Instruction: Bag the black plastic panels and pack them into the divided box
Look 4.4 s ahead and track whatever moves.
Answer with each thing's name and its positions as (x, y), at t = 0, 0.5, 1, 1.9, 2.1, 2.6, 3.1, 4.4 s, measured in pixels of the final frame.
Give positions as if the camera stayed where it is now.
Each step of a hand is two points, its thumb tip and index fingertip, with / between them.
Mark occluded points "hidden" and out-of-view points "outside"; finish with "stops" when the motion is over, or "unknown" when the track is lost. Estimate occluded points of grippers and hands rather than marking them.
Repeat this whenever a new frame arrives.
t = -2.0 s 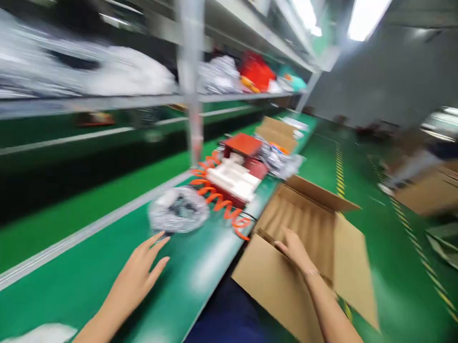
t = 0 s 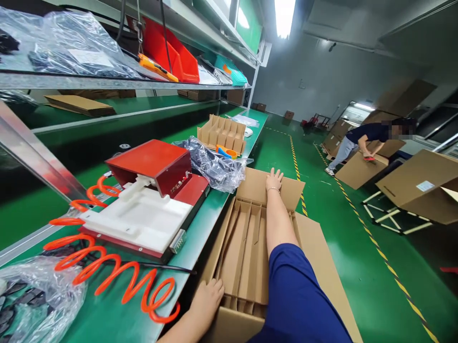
open cardboard box with dividers: (254, 259) (247, 249) (246, 258) (264, 269) stops
black plastic panel in clear bag: (213, 164) (213, 164) (217, 163) (212, 298) (192, 310) (172, 316) (185, 306) (305, 272)
left hand: (214, 308)/(225, 290) (228, 302)/(237, 281) (226, 306)/(235, 276) (178, 292)/(193, 251) (158, 315)/(175, 278) (145, 315)/(160, 279) (164, 279)/(173, 265) (211, 314)/(216, 294)
right hand: (269, 176)/(273, 171) (253, 166)/(254, 168) (224, 168)/(226, 171) (268, 339)/(258, 315) outside/(250, 331) outside outside (319, 290)/(317, 287)

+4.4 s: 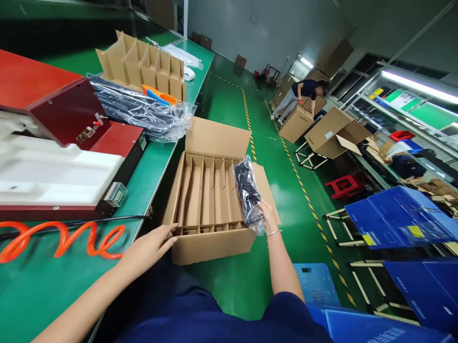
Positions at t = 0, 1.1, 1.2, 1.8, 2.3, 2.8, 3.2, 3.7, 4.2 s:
black plastic panel in clear bag: (248, 193) (249, 193) (249, 192) (246, 187) (183, 222) (178, 222) (177, 220) (171, 218) (189, 226)
left hand: (175, 236)/(178, 226) (176, 242)/(180, 235) (175, 243)/(179, 235) (174, 242)/(180, 235) (172, 221)/(174, 207) (172, 228)/(173, 208) (168, 227)/(170, 208) (166, 227)/(167, 204) (167, 224)/(177, 211)
right hand: (257, 202)/(257, 202) (255, 204)/(258, 209) (256, 204)/(257, 209) (256, 207)/(254, 207) (213, 226)/(206, 230) (154, 227)/(154, 203) (174, 243)/(164, 227) (191, 252)/(191, 234) (206, 232)/(200, 224)

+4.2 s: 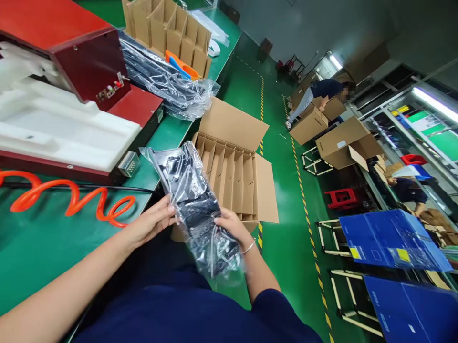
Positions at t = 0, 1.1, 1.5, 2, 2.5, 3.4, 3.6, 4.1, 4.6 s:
black plastic panel in clear bag: (196, 210) (188, 203) (188, 199) (185, 201) (182, 198) (193, 208) (243, 184) (250, 186) (249, 186)
left hand: (178, 204)/(186, 192) (180, 203)/(184, 190) (181, 205)/(184, 198) (179, 204)/(185, 187) (177, 201)/(179, 184) (173, 198)/(184, 188) (180, 202)/(188, 193) (185, 203)/(190, 199) (188, 210)/(191, 204)
right hand: (213, 218)/(206, 209) (213, 205)/(211, 189) (155, 225)/(158, 189) (188, 219)/(184, 196) (194, 233)/(189, 211) (210, 220)/(204, 209) (250, 197)/(247, 188) (251, 186)/(252, 186) (255, 193)/(254, 186)

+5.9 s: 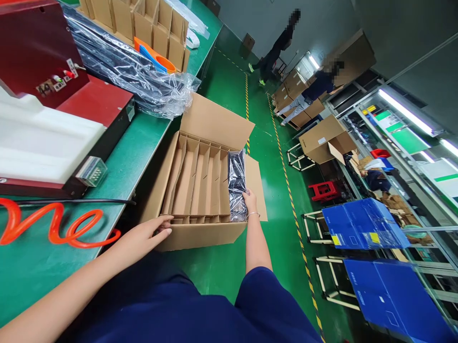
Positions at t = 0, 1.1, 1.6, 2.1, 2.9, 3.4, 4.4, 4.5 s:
black plastic panel in clear bag: (237, 186) (237, 187) (236, 185) (242, 185) (241, 180) (238, 180) (240, 178) (242, 178)
right hand: (243, 193)/(242, 188) (243, 193)/(243, 188) (243, 194)/(243, 188) (247, 195)/(248, 189) (247, 199)/(248, 191) (245, 203)/(247, 194) (250, 202)/(249, 193) (252, 201)/(250, 193)

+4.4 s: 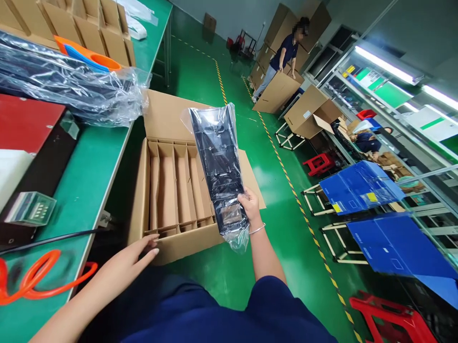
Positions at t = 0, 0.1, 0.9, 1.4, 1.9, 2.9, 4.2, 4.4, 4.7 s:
black plastic panel in clear bag: (222, 173) (223, 173) (230, 173) (226, 177) stops
right hand: (237, 196)/(235, 187) (238, 195)/(236, 186) (240, 182)/(239, 175) (234, 185)/(233, 178) (233, 188)/(232, 182) stops

